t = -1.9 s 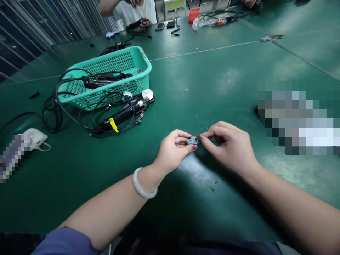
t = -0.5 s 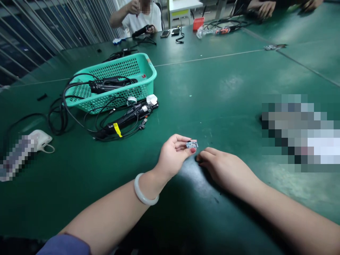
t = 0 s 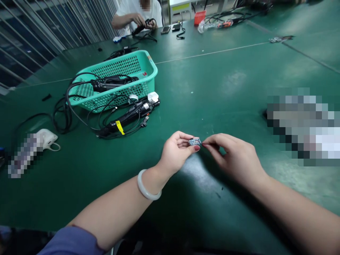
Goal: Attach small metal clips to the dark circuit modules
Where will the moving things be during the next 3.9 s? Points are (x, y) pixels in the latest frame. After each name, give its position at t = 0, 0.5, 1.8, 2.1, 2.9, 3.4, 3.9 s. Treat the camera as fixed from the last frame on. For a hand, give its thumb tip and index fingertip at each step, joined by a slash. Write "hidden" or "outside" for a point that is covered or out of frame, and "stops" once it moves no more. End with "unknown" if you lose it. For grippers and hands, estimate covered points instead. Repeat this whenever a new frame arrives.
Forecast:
right hand: (208, 143)/(205, 146) (208, 144)/(204, 143) (210, 151)/(198, 148) (211, 150)/(201, 145) (212, 142)/(210, 146) (207, 144)/(203, 144) (207, 142)/(206, 147)

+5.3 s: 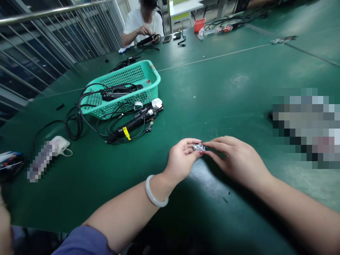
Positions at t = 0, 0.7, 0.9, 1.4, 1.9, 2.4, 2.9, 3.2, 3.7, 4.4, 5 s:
small dark circuit module: (198, 147) (199, 144) (197, 143) (195, 142) (160, 149) (144, 159) (138, 155) (189, 140) (191, 143) (187, 141) (191, 143)
rectangular metal frame clip: (202, 147) (200, 144) (198, 143) hidden hidden hidden (147, 160) (196, 150) (206, 140) stops
left hand: (206, 150)/(200, 142) (205, 150)/(201, 137) (203, 148)/(201, 136) (197, 142)/(199, 136) (165, 149)/(166, 144) (147, 159)/(148, 157) (144, 153)/(144, 149) (192, 139)/(193, 135) (195, 140)/(198, 138) (194, 144)/(195, 136) (195, 146)/(197, 135)
right hand: (207, 150)/(203, 145) (205, 148)/(203, 144) (204, 148)/(202, 144) (199, 148)/(200, 145) (206, 149)/(201, 143) (208, 146)/(202, 140) (210, 144)/(203, 139) (214, 142)/(207, 139) (224, 131)/(217, 128) (214, 147)/(206, 138) (203, 153)/(200, 155)

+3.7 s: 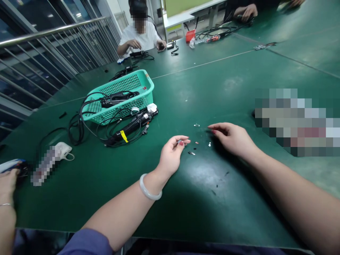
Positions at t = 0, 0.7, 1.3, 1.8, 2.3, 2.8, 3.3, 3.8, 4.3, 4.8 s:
small dark circuit module: (181, 142) (179, 142) (182, 143) (191, 144) stops
thin metal strip clip: (192, 153) (192, 153) (191, 154) (195, 143) (194, 145) hidden hidden hidden hidden hidden
left hand: (184, 140)/(187, 138) (185, 144)/(185, 136) (186, 145)/(187, 136) (194, 149)/(194, 138) (195, 152)/(197, 140) (196, 151)/(197, 138) (198, 153)/(197, 138) (196, 150)/(197, 141) (195, 149)/(197, 142) (195, 150)/(194, 138)
right hand: (212, 131)/(206, 128) (203, 146)/(197, 138) (193, 151)/(191, 154) (196, 143)/(196, 145) (192, 145)/(196, 149) (193, 143)/(196, 148) (194, 143)/(197, 147) (194, 144)/(197, 149) (194, 145)/(196, 148) (195, 145)/(195, 147)

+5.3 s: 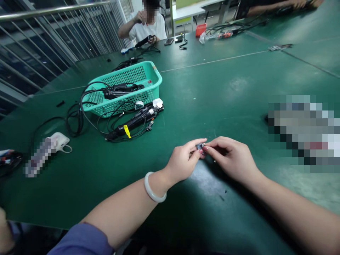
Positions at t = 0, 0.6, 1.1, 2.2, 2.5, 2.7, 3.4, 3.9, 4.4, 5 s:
small dark circuit module: (200, 147) (203, 147) (203, 147) (203, 147) (204, 148) (203, 147) (205, 146) (191, 138) (192, 139) (196, 144)
left hand: (202, 150)/(206, 139) (204, 151)/(208, 139) (203, 152)/(206, 138) (203, 153)/(208, 141) (205, 154)/(209, 139) (205, 153)/(208, 139) (205, 152)/(209, 140) (194, 140)/(194, 133) (195, 142)/(194, 131) (204, 149)/(196, 140)
right hand: (205, 147)/(204, 151) (207, 145)/(206, 150) (208, 145)/(207, 149) (207, 146)/(206, 149) (207, 145)/(207, 149) (207, 146)/(206, 148) (208, 145)/(207, 150) (212, 139)/(209, 138) (206, 141)/(205, 144) (207, 141)/(206, 146)

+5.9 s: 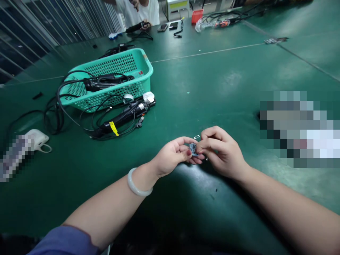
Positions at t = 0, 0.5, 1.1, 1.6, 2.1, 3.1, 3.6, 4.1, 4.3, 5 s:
small dark circuit module: (193, 149) (193, 150) (181, 137) (188, 142) (189, 147) (188, 145) (191, 148) stops
tiny silver metal clip: (207, 159) (207, 159) (207, 159) (207, 159) (206, 160) (206, 162) (203, 146) (192, 147) hidden hidden
left hand: (196, 152)/(197, 145) (198, 154)/(197, 146) (184, 139)/(182, 134) (193, 147)/(188, 137) (199, 153)/(188, 143) (196, 151)/(189, 140) (198, 154)/(194, 142) (199, 156)/(193, 144) (199, 155)/(192, 143) (198, 152)/(190, 142)
right hand: (201, 146)/(197, 153) (201, 147)/(197, 155) (202, 144)/(198, 145) (201, 145)/(199, 146) (201, 151)/(199, 152) (207, 156)/(205, 156) (204, 145)/(203, 149) (197, 149)/(192, 149) (200, 148)/(192, 148) (199, 136)/(198, 137)

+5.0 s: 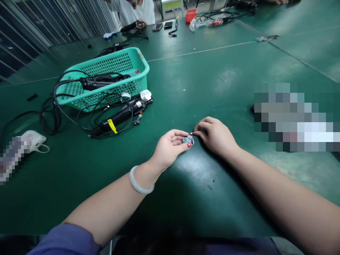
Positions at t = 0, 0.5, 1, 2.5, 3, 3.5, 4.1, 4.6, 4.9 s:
small dark circuit module: (188, 140) (187, 140) (187, 138) (186, 139) (181, 136) (171, 137) (120, 144) (125, 146) (126, 147)
rectangular metal frame clip: (192, 133) (193, 135) (196, 136) (188, 138) hidden hidden hidden (134, 149) (134, 149)
left hand: (194, 145)/(187, 136) (194, 145)/(187, 136) (192, 143)/(187, 135) (192, 144)/(185, 134) (187, 137)/(185, 133) (174, 138)/(173, 133) (125, 146)/(126, 141) (125, 146)/(130, 143) (129, 147)/(132, 144)
right hand: (195, 131)/(195, 132) (197, 134)/(196, 135) (202, 133)/(201, 135) (192, 142)/(191, 140) (188, 143)/(185, 140) (194, 135)/(192, 137) (194, 136)/(189, 138) stops

